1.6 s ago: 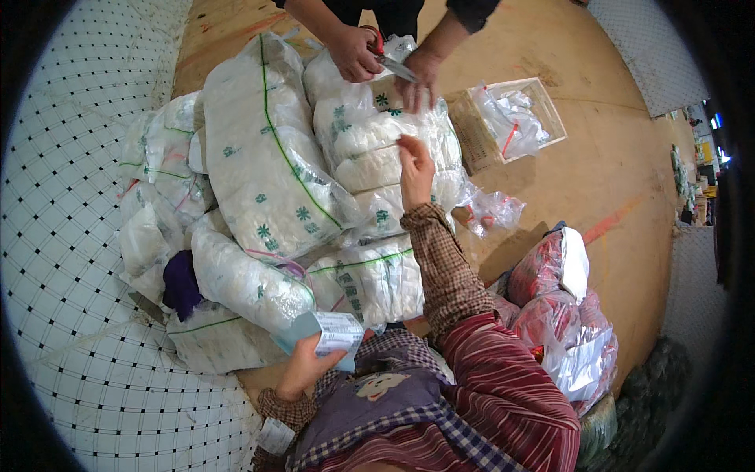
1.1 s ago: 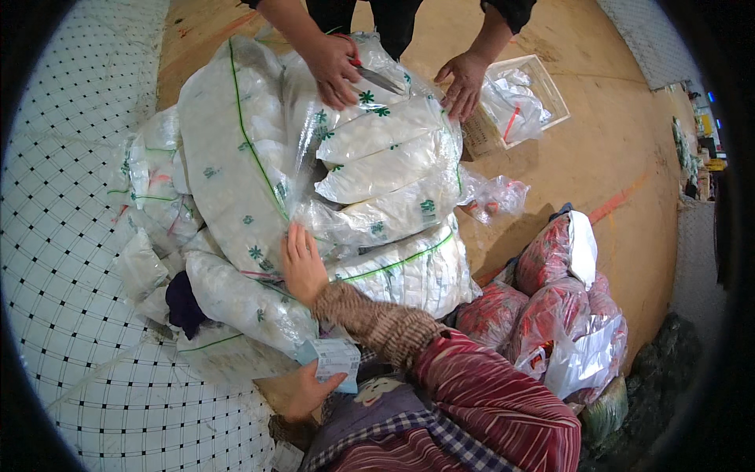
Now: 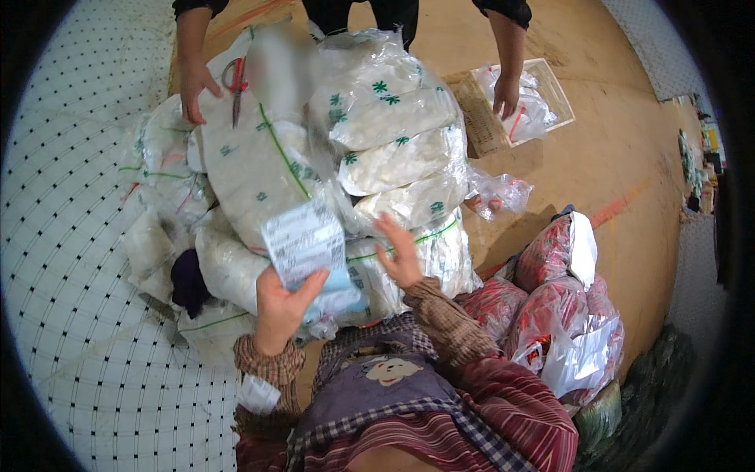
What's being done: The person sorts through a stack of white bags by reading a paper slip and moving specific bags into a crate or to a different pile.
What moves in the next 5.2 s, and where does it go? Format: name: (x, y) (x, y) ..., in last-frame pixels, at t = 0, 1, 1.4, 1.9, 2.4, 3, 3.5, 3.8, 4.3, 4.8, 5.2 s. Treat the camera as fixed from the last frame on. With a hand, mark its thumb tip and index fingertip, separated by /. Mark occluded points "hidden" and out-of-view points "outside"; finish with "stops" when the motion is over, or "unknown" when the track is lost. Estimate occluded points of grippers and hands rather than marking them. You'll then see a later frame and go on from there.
blue strip of printed labels: (307, 250) (308, 367) (315, 396) (362, 309) (342, 288) (335, 291) (336, 299) (336, 308) (327, 311) (355, 282) (371, 294)
white noodle packet with green print: (393, 120) (393, 120) (393, 120) (393, 120) (393, 120) (393, 120) (386, 122) (383, 109) (398, 168) (482, 288) (547, 104)
white printed sticker label: (302, 236) (329, 302) (335, 331) (377, 303) (383, 213) (387, 121) hidden hidden hidden hidden hidden
white printed sticker label: hidden hidden hidden hidden (341, 319) (330, 331) (335, 344) (338, 355) (321, 340) (346, 299) (368, 310)
left hand: (323, 274)/(320, 255) (321, 392)/(321, 379) (327, 402)/(325, 390) (371, 329)/(379, 313) (346, 331)/(340, 315) (337, 343)/(333, 324) (342, 353)/(333, 335) (344, 363)/(334, 347) (330, 350)/(326, 333) (351, 315)/(352, 296) (373, 329)/(371, 303)
right hand: (379, 246)/(377, 222) (419, 356)/(426, 351) (335, 422)/(315, 427) (393, 283)/(389, 282) (383, 138)/(379, 122) (413, 93)/(425, 74) (349, 146)/(340, 116) (356, 129)/(359, 114) (412, 207)/(437, 167) (565, 249)/(574, 246) (591, 130)/(598, 128)

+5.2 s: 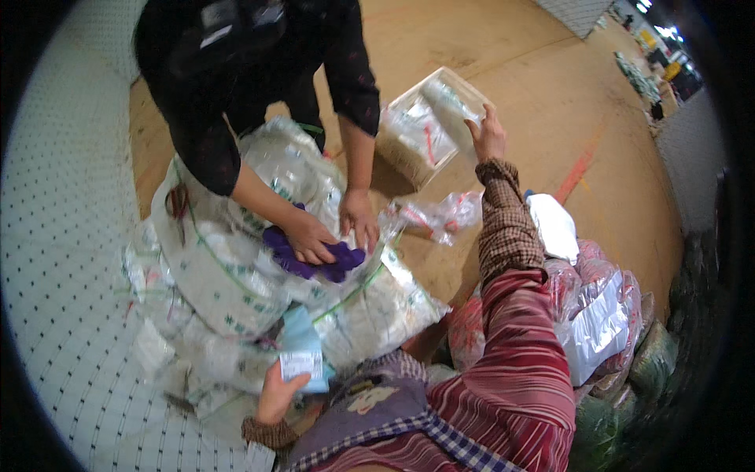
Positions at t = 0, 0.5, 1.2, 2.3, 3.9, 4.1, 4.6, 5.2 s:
blue strip of printed labels: (300, 352) (297, 338) (310, 395) (295, 372) (284, 351) (265, 334) (197, 312) (244, 430)
white noodle packet with green print: (452, 112) (435, 98) stops
white noodle packet with green print: (285, 250) (285, 250) (285, 250) (310, 228) (445, 245) (448, 183) (455, 125) (455, 125)
white printed sticker label: (301, 365) (295, 336) (314, 389) hidden (446, 222) (449, 167) hidden hidden
left hand: (308, 379)/(304, 359) (315, 371)/(299, 331) (321, 407)/(322, 398) (304, 414)/(302, 400) (273, 359)/(269, 337) (256, 347)/(248, 323) (161, 307)/(174, 279) (253, 460)/(246, 431)
right hand: (474, 120)/(482, 112) (326, 313)/(318, 324) (321, 392)/(317, 387) (310, 202)/(310, 181) (472, 187)/(467, 199) (471, 141)/(470, 153) (249, 331)/(234, 319) (245, 387)/(228, 385)

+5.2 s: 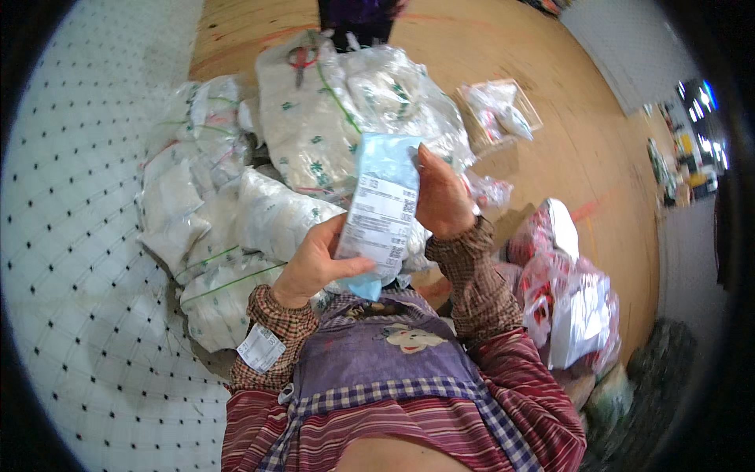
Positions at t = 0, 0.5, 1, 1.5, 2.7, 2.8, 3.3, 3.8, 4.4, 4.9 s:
blue strip of printed labels: (381, 215) (409, 226) (495, 214) (529, 189) (506, 233) (530, 216) (550, 222) (522, 218) (442, 211) (403, 215)
translucent empty plastic bag: hidden hidden hidden (560, 228) (500, 226) (527, 195) (554, 222) (543, 151) (420, 199) (375, 193)
translucent empty plastic bag: hidden hidden hidden hidden (554, 229) (551, 227) (544, 240) (526, 180) (440, 97) (365, 110)
left hand: (376, 261)/(379, 219) (406, 234)/(409, 206) (497, 219)/(496, 216) (523, 206)/(522, 198) (497, 223)/(499, 209) (527, 214)/(531, 202) (557, 237)/(554, 238) (548, 168)/(546, 173) (381, 206)/(379, 198) (350, 155)/(349, 147)
right hand: (429, 147)/(398, 149) (443, 322)/(443, 326) (557, 232)/(553, 231) (548, 232)/(551, 231) (558, 235)/(561, 230) (562, 235)/(566, 226) (557, 228)/(559, 226) (562, 197)/(562, 172) (422, 78)/(425, 79) (381, 69)/(387, 66)

